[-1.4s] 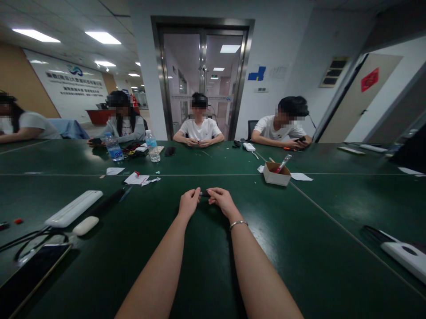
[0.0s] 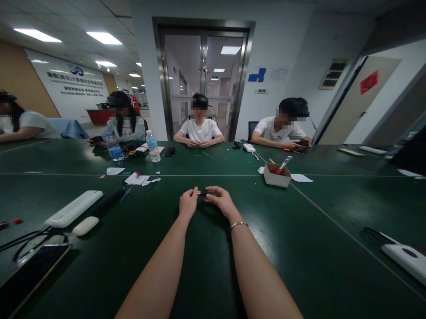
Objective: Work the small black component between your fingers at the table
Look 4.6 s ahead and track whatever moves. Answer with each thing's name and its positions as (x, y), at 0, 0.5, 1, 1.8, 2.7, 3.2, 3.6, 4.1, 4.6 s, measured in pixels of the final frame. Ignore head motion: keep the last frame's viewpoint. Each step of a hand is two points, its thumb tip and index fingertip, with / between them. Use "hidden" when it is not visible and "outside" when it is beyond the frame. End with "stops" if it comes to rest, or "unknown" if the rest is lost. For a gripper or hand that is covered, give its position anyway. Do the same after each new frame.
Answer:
left hand: (197, 187)/(199, 198) (198, 188)/(199, 198) (200, 191)/(202, 194) (202, 193)/(204, 190) (200, 189)/(200, 200) (199, 189)/(199, 199) (201, 192)/(202, 191) stops

